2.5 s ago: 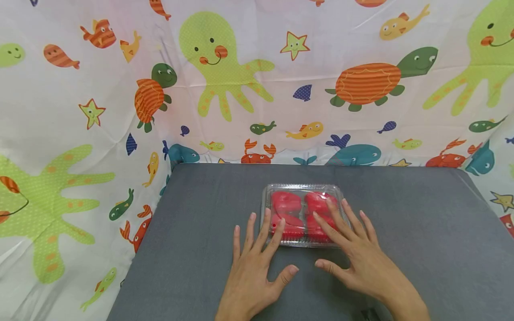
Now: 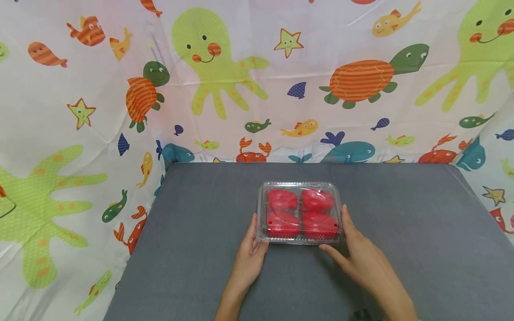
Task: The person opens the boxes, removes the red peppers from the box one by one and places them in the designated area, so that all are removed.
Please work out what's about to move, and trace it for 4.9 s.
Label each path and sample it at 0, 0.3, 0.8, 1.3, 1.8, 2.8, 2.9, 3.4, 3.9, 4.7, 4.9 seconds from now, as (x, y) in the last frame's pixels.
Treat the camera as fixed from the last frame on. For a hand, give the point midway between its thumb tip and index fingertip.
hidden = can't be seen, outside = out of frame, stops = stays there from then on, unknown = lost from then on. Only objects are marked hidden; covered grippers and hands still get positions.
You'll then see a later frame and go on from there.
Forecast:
clear plastic clamshell box: (300, 212) (300, 212) (300, 212) (299, 212) (299, 211) (300, 208) (300, 208) (302, 206) (301, 202) (302, 193) (301, 192)
left hand: (264, 224) (263, 224) (263, 224) (263, 224) (263, 224) (262, 220) (261, 220) (260, 206) stops
right hand: (332, 227) (332, 227) (333, 227) (333, 225) (335, 229) (341, 218) (341, 214) (343, 195) (345, 179) (340, 170) (339, 170)

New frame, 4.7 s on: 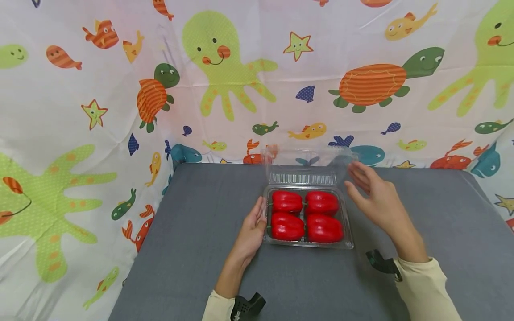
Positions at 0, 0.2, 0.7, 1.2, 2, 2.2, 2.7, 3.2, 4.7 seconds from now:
right hand: (348, 174) (347, 174) (344, 174) (341, 174) (339, 175) (338, 176) (330, 192) (322, 221) (321, 233)

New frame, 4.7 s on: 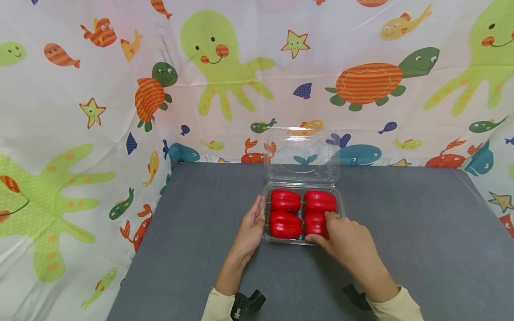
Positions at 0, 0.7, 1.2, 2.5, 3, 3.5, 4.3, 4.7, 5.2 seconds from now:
red bell pepper: (322, 226) (322, 226) (323, 227) (323, 223) (335, 213) (353, 202) (365, 195) stops
right hand: (319, 231) (319, 230) (320, 229) (324, 221) (336, 212) (353, 200) (365, 196) stops

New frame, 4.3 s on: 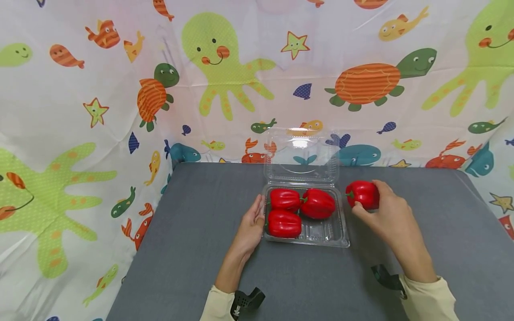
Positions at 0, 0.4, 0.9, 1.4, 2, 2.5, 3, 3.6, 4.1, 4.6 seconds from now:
right hand: (364, 196) (365, 195) (363, 195) (361, 196) (360, 192) (360, 192) (352, 190) (333, 192) (321, 196) (316, 198)

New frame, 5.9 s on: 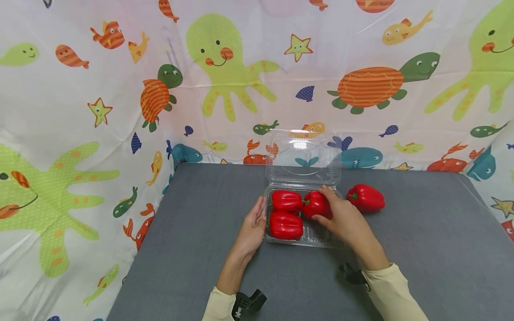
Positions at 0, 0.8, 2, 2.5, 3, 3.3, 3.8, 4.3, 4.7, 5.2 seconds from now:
red bell pepper: (319, 205) (319, 203) (320, 200) (326, 192) (338, 188) (346, 185) (359, 183) (378, 182) (389, 184) (400, 187)
right hand: (319, 203) (320, 203) (323, 199) (330, 193) (341, 188) (349, 185) (364, 183) (382, 183) (391, 184) (403, 186)

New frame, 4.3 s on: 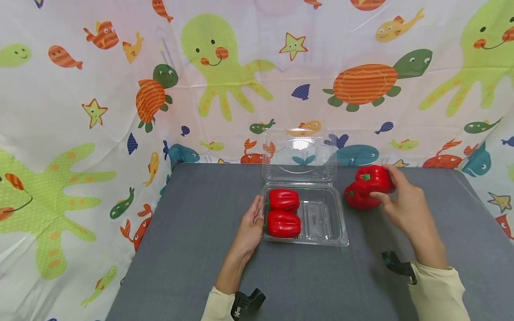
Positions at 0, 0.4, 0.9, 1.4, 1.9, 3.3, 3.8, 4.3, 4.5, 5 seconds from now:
red bell pepper: (373, 179) (385, 180) (396, 183) (401, 188) (404, 192) (402, 199) stops
right hand: (378, 180) (387, 180) (398, 183) (404, 188) (407, 193) (405, 198) (407, 199) (394, 196) (378, 197) (333, 195)

